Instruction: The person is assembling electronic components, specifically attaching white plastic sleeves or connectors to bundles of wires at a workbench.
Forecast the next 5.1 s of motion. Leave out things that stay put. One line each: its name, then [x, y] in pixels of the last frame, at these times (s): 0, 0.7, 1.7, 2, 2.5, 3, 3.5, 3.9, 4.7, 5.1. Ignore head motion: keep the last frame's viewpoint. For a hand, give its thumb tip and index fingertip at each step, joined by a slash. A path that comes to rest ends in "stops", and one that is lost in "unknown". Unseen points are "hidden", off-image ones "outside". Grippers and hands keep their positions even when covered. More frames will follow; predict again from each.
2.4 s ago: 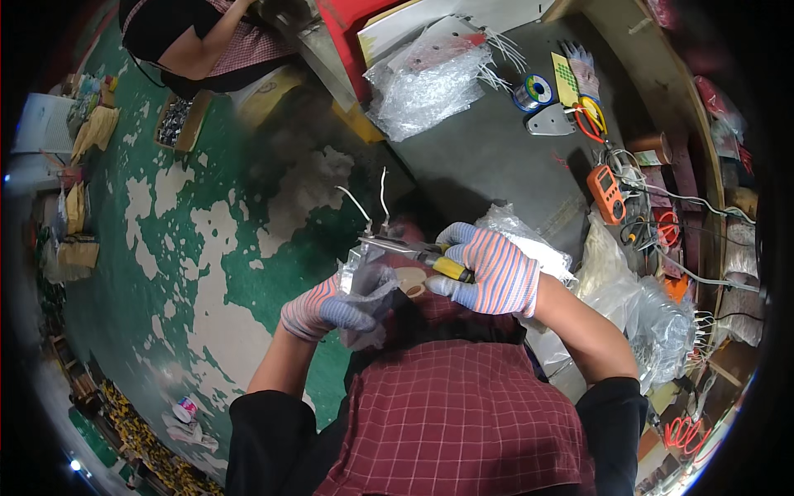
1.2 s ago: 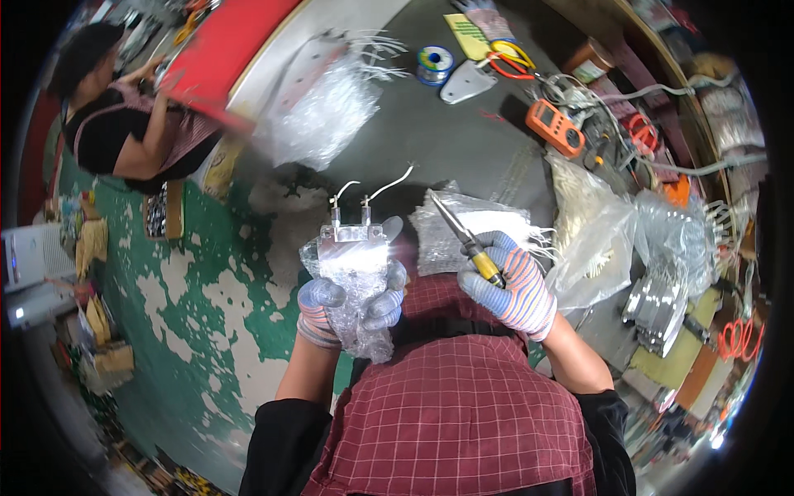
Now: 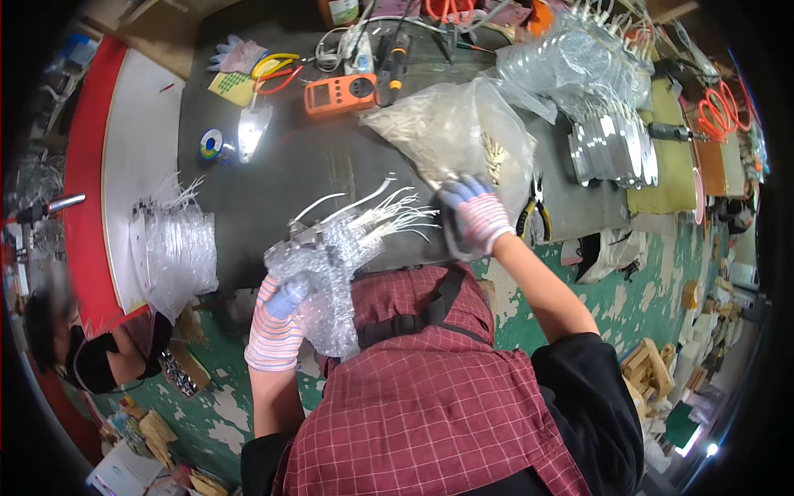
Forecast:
bubble-wrapped metal plate with two wires: [316, 275] [319, 259] [314, 253] [319, 248] [320, 251] [319, 252] [307, 259] [307, 260] [320, 253] [316, 263]
small white sleeve: hidden hidden hidden hidden hidden hidden [451, 205] [429, 217] [373, 228] [363, 234]
left hand: [297, 284]/[308, 244] [369, 281]/[312, 220] [381, 248]/[372, 206] [372, 232]/[376, 221] [375, 234]/[379, 220] [378, 235]/[384, 219] [385, 228]/[386, 218] [387, 229]/[386, 216] [354, 269]/[332, 240] [345, 288]/[324, 252]
right hand: [459, 214]/[445, 191] [364, 318]/[361, 303] [412, 221]/[410, 207] [447, 188]/[450, 177] [396, 164]/[401, 145] [448, 137]/[453, 125] [450, 216]/[457, 207] [435, 226]/[440, 216] [386, 237]/[386, 225] [382, 234]/[374, 219]

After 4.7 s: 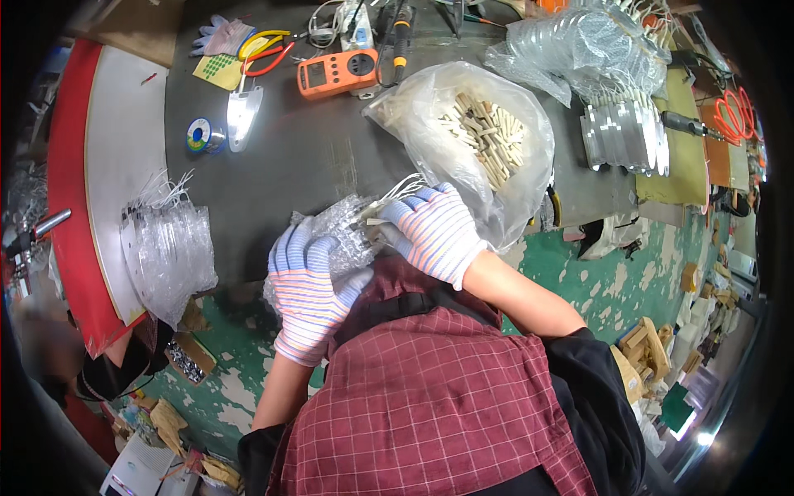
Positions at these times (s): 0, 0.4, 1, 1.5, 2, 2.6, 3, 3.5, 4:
bubble-wrapped metal plate with two wires: [320, 252] [314, 264] [319, 264] [319, 260] [324, 259] [316, 264] [312, 265] stops
small white sleeve: [376, 221] [366, 228] [350, 222] hidden hidden hidden hidden hidden hidden
small white sleeve: hidden hidden hidden hidden hidden [457, 214] [443, 218] [438, 220] hidden
left hand: [357, 267]/[332, 239] [348, 285]/[325, 251] [347, 280]/[319, 243] [398, 258]/[397, 225] [394, 245]/[399, 231] [399, 239]/[402, 222] stops
right hand: [390, 230]/[390, 216] [387, 228]/[377, 212] [382, 250]/[384, 235] [418, 237]/[431, 232] [466, 127]/[471, 120] [461, 225]/[458, 210] [451, 227]/[452, 216] [459, 231]/[449, 212] [447, 232]/[436, 219]

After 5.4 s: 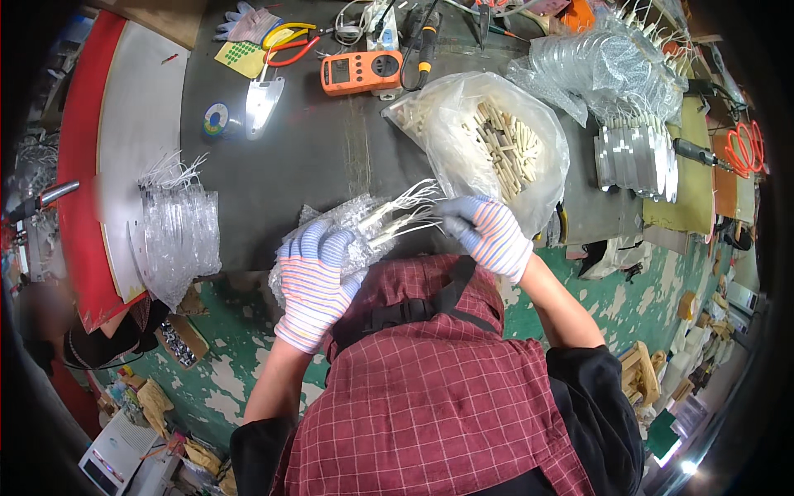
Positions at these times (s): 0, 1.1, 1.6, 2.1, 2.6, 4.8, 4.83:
bubble-wrapped metal plate with two wires: [329, 257] [301, 280] [301, 280] hidden hidden hidden hidden
bubble-wrapped metal plate with two wires: hidden [142, 236] [184, 251] [344, 204] [328, 240] [323, 261] [322, 259]
small white sleeve: [382, 238] [399, 232] hidden hidden hidden hidden hidden
left hand: [359, 269]/[342, 233] [150, 230]/[130, 242] [205, 237]/[160, 218] [330, 255]/[286, 174] [376, 260]/[289, 178] [401, 233]/[409, 216] [402, 232]/[409, 216]
right hand: [448, 223]/[438, 212] [466, 223]/[460, 210] [284, 291]/[263, 208] [345, 205]/[343, 162] [409, 243]/[381, 221] [490, 174]/[490, 163] [487, 186]/[487, 175]

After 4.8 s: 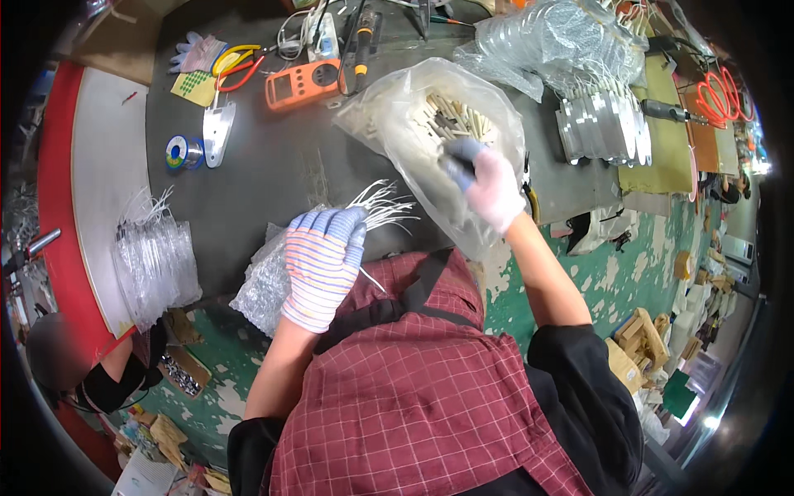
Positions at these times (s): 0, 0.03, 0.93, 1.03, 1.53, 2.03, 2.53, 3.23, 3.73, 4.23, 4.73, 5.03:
small white sleeve: [439, 167] [439, 167] [358, 222] [349, 228] [335, 232] [321, 236] hidden hidden hidden hidden hidden [322, 234]
small white sleeve: hidden hidden hidden hidden hidden hidden hidden hidden [431, 169] [412, 222] [371, 236] [346, 245]
left hand: [357, 236]/[362, 218] [358, 235]/[361, 218] [340, 267]/[315, 239] [327, 280]/[297, 251] [322, 303]/[294, 258] [315, 292]/[285, 257] [361, 261]/[357, 240] [359, 253]/[361, 240] [360, 250]/[360, 236] [363, 252]/[363, 233] [362, 254]/[362, 235] [321, 282]/[299, 256]
right hand: [443, 164]/[443, 153] [441, 176]/[441, 165] [375, 240]/[367, 221] [364, 237]/[359, 219] [355, 244]/[335, 234] [351, 267]/[358, 253] [390, 244]/[400, 238] [427, 123]/[434, 107] [436, 176]/[443, 168] [419, 230]/[424, 219] [401, 238]/[400, 223] [380, 250]/[378, 234]

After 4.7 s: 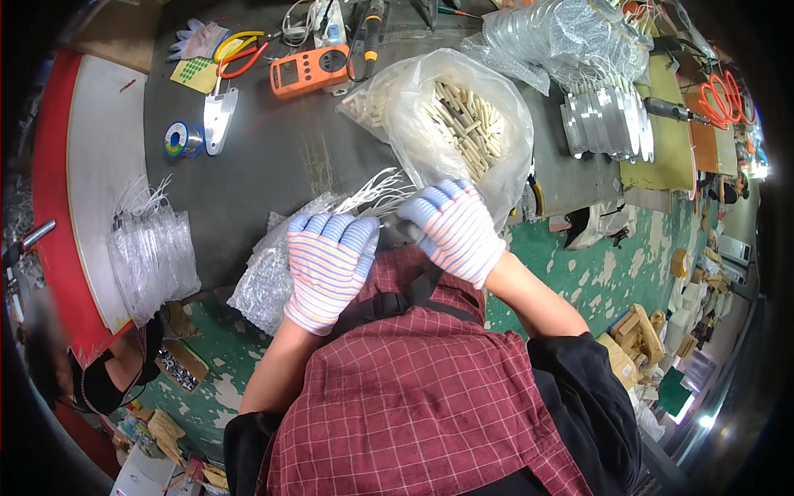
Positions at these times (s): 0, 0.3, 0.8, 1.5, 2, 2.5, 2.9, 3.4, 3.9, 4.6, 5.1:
bubble-wrapped metal plate with two wires: [278, 273] [293, 258] [272, 279] [283, 273] [292, 268] [286, 269] stops
small white sleeve: [379, 225] [353, 234] [342, 244] [326, 259] [346, 241] [346, 238] hidden hidden hidden hidden hidden
left hand: [370, 243]/[370, 224] [327, 273]/[305, 246] [354, 248]/[346, 226] [318, 296]/[287, 247] [325, 280]/[300, 243] [330, 274]/[299, 233] [334, 260]/[315, 219] [349, 253]/[332, 202] [352, 253]/[336, 201] [350, 254]/[335, 201] [267, 267]/[238, 229]
right hand: [409, 227]/[408, 212] [388, 239]/[386, 223] [392, 239]/[387, 222] [343, 267]/[328, 253] [392, 222]/[379, 210] [421, 193]/[410, 184] [428, 190]/[417, 178] [423, 211]/[414, 192] [408, 207]/[399, 189] [394, 234]/[380, 202] [405, 241]/[392, 218]

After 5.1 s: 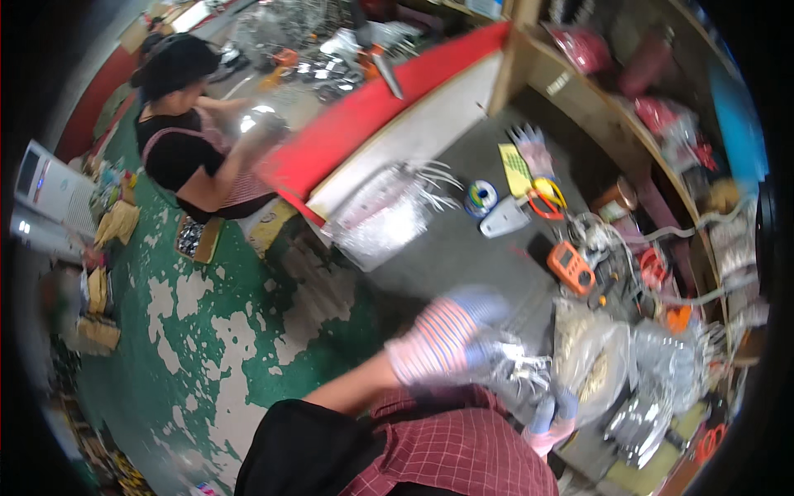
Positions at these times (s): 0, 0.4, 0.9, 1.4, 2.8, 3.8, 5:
bubble-wrapped metal plate with two wires: hidden [369, 204] [457, 269] [481, 355] stops
small white sleeve: hidden hidden hidden hidden [556, 387] [521, 363] [518, 356]
left hand: [491, 344]/[502, 310] [397, 201]/[375, 175] [452, 288]/[459, 251] [466, 375]/[486, 345] [529, 368]/[540, 362] [479, 383]/[494, 351] [486, 381]/[508, 352]
right hand: [546, 400]/[554, 386] [540, 403]/[551, 391] [563, 392]/[578, 371] [541, 372]/[542, 369] [554, 396]/[560, 389] [523, 376]/[527, 370] [538, 396]/[542, 394]

